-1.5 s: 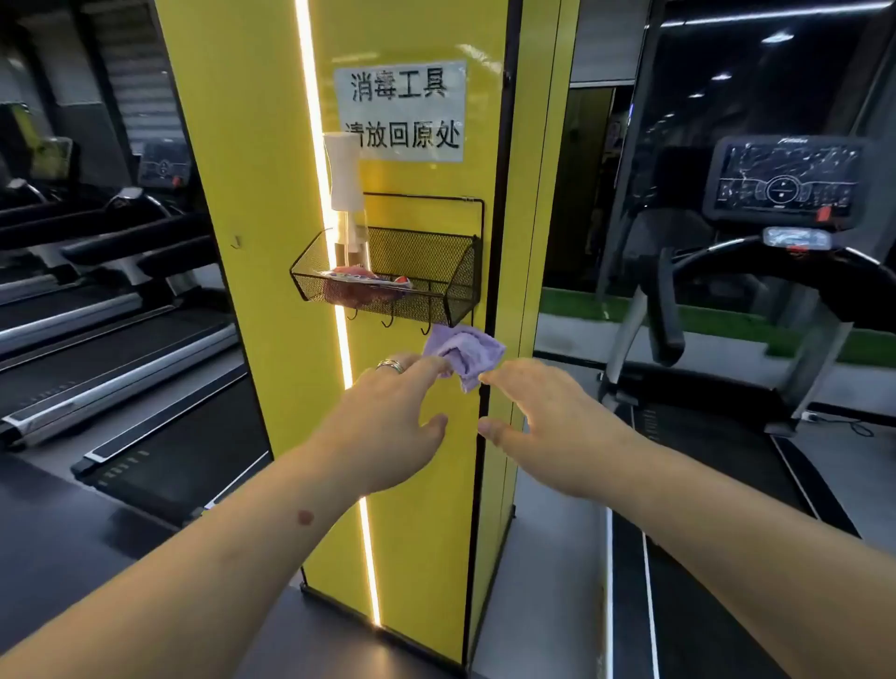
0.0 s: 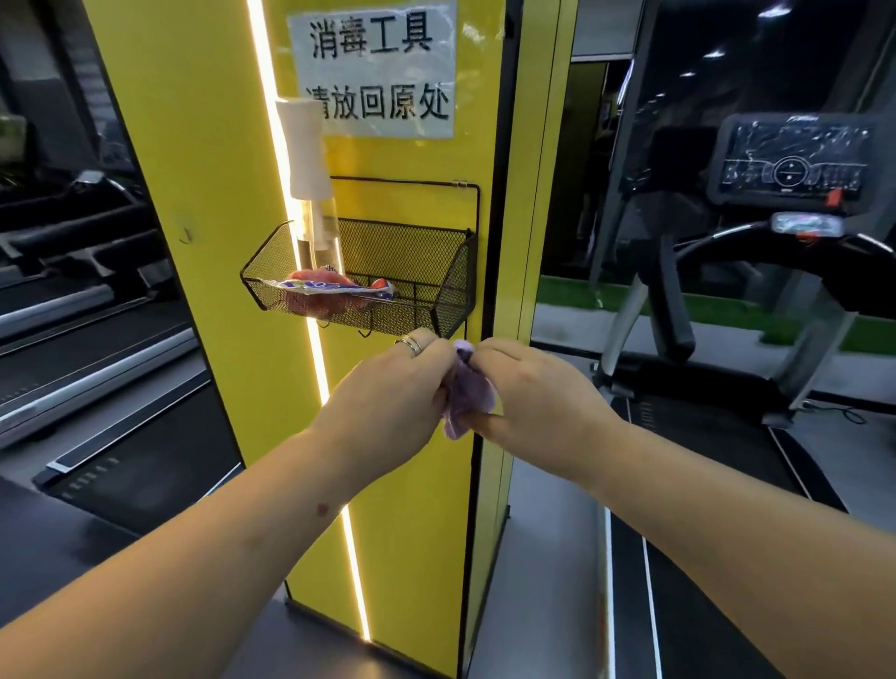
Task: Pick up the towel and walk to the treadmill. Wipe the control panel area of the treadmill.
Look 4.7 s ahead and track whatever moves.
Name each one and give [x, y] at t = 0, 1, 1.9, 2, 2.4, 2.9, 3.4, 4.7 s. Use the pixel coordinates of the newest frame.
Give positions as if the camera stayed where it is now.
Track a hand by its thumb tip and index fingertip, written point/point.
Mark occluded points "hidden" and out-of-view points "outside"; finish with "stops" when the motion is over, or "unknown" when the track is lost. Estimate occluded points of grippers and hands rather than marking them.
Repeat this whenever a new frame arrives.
purple towel: [466, 391] outside outside outside outside outside outside [850, 190]
left hand: [436, 384]/[442, 384] outside outside outside outside outside outside [833, 189]/[837, 186]
right hand: [454, 419]/[470, 385] outside outside outside outside outside outside [856, 192]/[841, 182]

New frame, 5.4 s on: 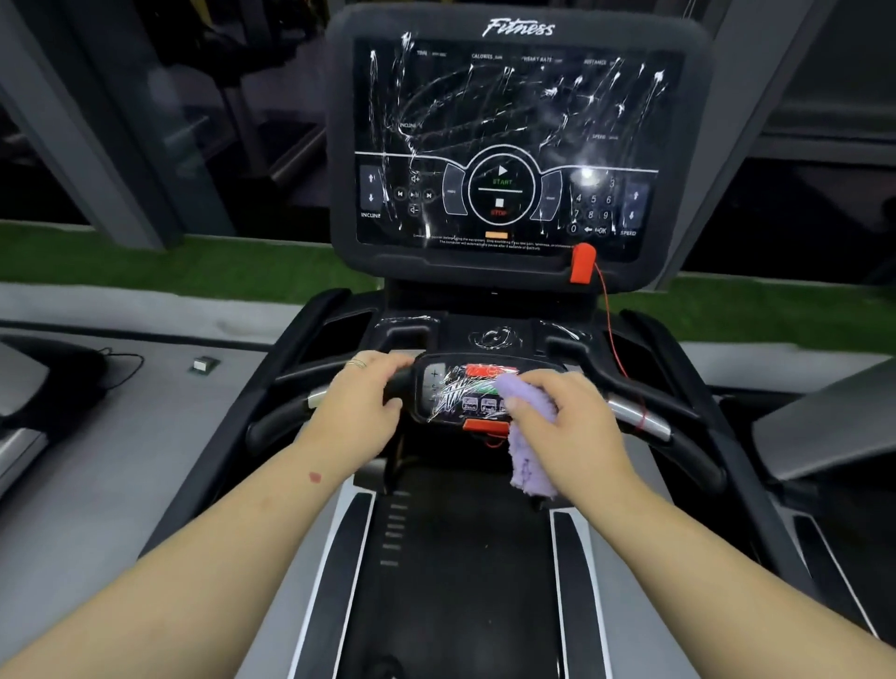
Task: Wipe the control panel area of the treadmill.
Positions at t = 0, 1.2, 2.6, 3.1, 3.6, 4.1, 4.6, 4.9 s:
purple towel: [525, 427] [477, 410] [444, 377] [471, 410] [470, 414] [447, 356] [441, 355] [433, 361]
left hand: [391, 402]/[417, 359] [402, 379]/[408, 357] [399, 378]/[408, 351] [407, 376]/[410, 347] [402, 375]/[406, 356] [435, 325]/[446, 340] [431, 329]/[449, 335] [430, 341]/[439, 327]
right hand: [514, 401]/[507, 392] [487, 354]/[470, 354] [438, 375]/[423, 378] [472, 370]/[453, 367] [473, 372]/[456, 368] [461, 327]/[444, 315] [491, 349]/[455, 348] [456, 355]/[440, 336]

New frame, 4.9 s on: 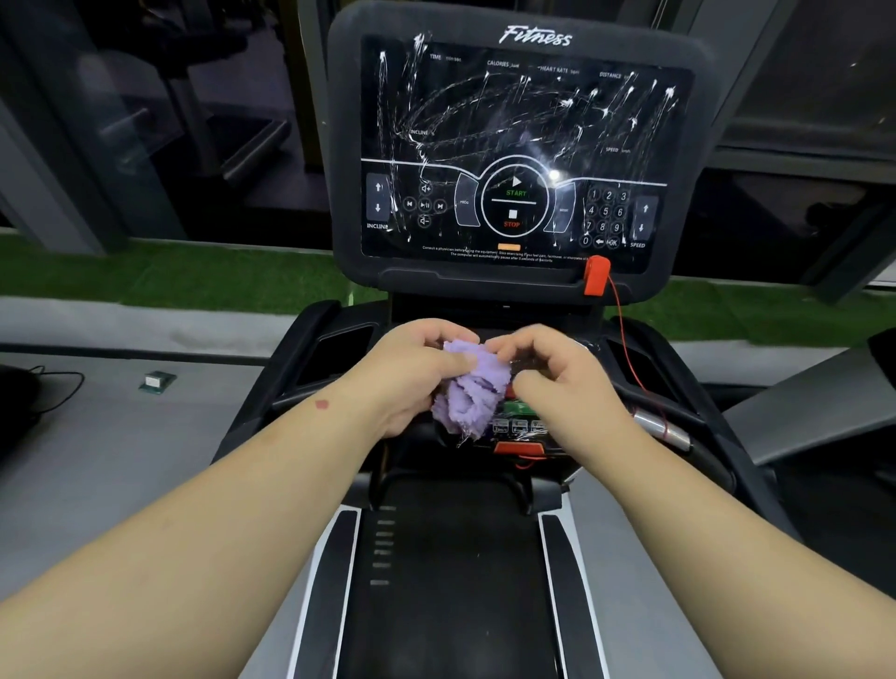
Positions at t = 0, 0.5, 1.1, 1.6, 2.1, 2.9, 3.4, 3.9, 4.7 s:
purple towel: [472, 386] [529, 403] [479, 403] [504, 385] [460, 422] [481, 435] [487, 399] [460, 407] [452, 448]
left hand: [469, 365]/[477, 349] [416, 410]/[438, 364] [413, 422]/[436, 365] [411, 419]/[437, 358] [406, 409]/[438, 356] stops
right hand: [507, 381]/[489, 362] [534, 419]/[535, 397] [512, 418]/[480, 400] [541, 406]/[512, 384] [496, 440]/[460, 431] [514, 456]/[485, 457] [514, 424]/[483, 420] [496, 435]/[454, 422] [481, 453]/[449, 462]

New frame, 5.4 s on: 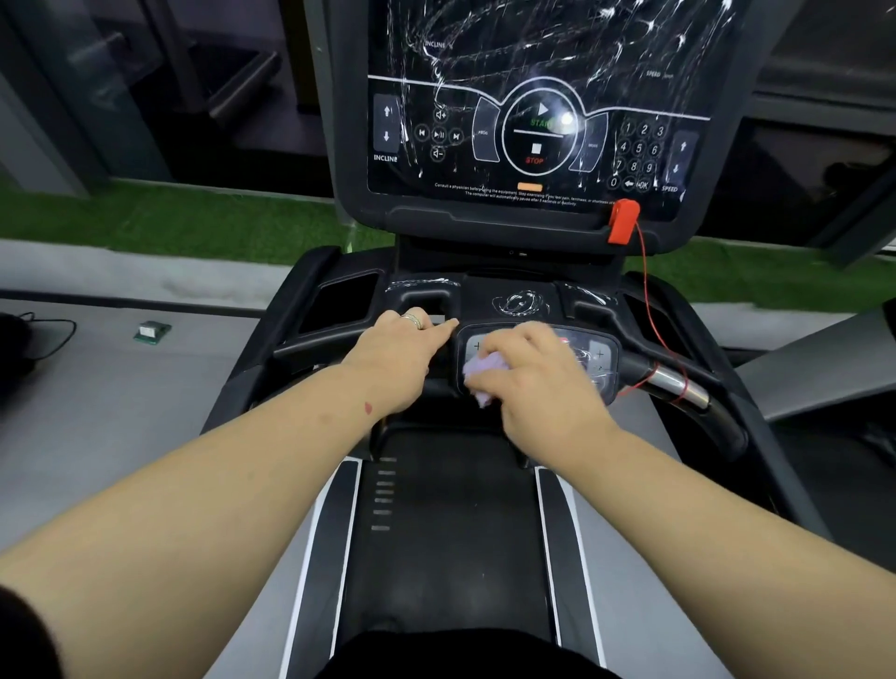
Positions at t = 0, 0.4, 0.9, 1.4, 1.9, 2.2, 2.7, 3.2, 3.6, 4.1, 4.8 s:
purple towel: [483, 375] [484, 361] [536, 351] [582, 358] [536, 369] [548, 372] [528, 352] [547, 360] [544, 355] [508, 356] [587, 356]
left hand: [412, 360]/[450, 310] [412, 364]/[452, 312] [481, 409]/[487, 297] [487, 410]/[499, 301] [485, 411]/[498, 302] [485, 414]/[498, 302] [461, 411]/[495, 303] [465, 410]/[489, 302] [465, 413]/[490, 304] [464, 411]/[490, 304] [494, 410]/[514, 301]
right hand: [508, 387]/[484, 394] [515, 383]/[480, 380] [553, 366]/[522, 336] [594, 379]/[579, 346] [545, 389]/[534, 360] [558, 394]/[552, 370] [531, 357]/[533, 344] [567, 365]/[560, 357] [569, 362]/[557, 348] [533, 374]/[530, 362] [618, 360]/[620, 357]

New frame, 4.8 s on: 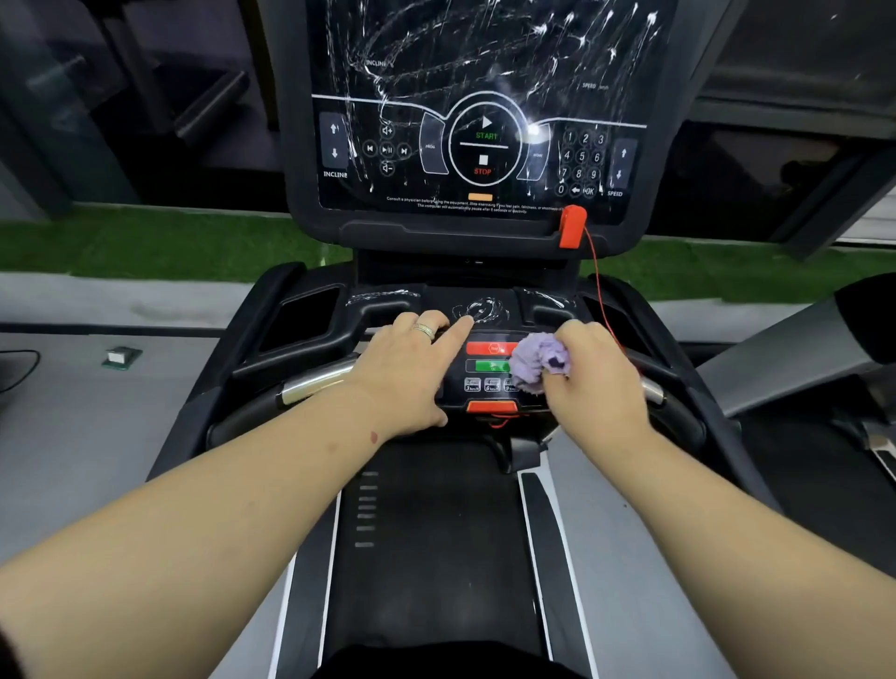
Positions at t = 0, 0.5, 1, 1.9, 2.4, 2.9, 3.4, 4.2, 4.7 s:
purple towel: [538, 360] [539, 369] [506, 398] [500, 360] [526, 347] [475, 344] [430, 390] [554, 370] [474, 402]
left hand: [451, 418]/[465, 309] [456, 418]/[466, 309] [456, 418]/[466, 309] [455, 420]/[464, 311] [437, 419]/[441, 308] [418, 411]/[420, 309] [401, 396]/[420, 313] [429, 420]/[435, 311] [433, 421]/[445, 312]
right hand: [568, 362]/[568, 358] [564, 384]/[563, 375] [536, 416]/[529, 399] [525, 371]/[527, 363] [547, 351]/[543, 348] [494, 351]/[488, 338] [453, 396]/[436, 381] [576, 384]/[569, 376] [498, 417]/[483, 394]

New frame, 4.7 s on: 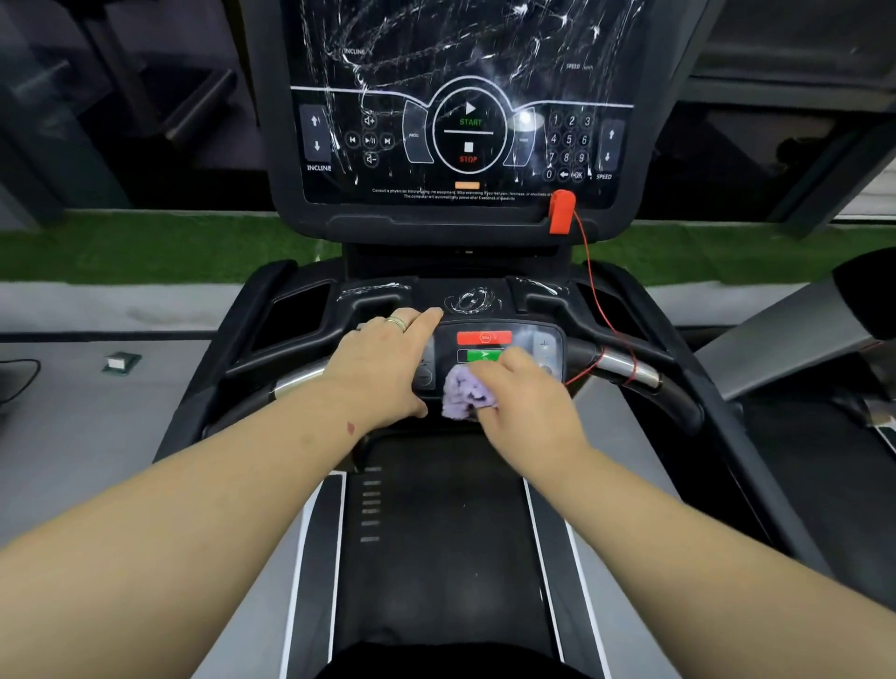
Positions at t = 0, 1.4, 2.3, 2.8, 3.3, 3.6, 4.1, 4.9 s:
purple towel: [468, 392] [514, 347] [480, 280] [477, 252] [516, 268] [504, 278] [449, 301] [424, 305]
left hand: [427, 413]/[435, 303] [432, 412]/[435, 301] [460, 286]/[479, 258] [454, 262]/[465, 237] [428, 329]/[413, 307] [430, 326]/[412, 320] [410, 310]/[401, 324] [392, 319]/[392, 325]
right hand: [492, 406]/[476, 384] [540, 363]/[532, 347] [507, 273]/[483, 261] [497, 250]/[486, 234] [542, 271]/[533, 234] [531, 283]/[500, 280] [457, 295]/[458, 308] [435, 307]/[444, 319]

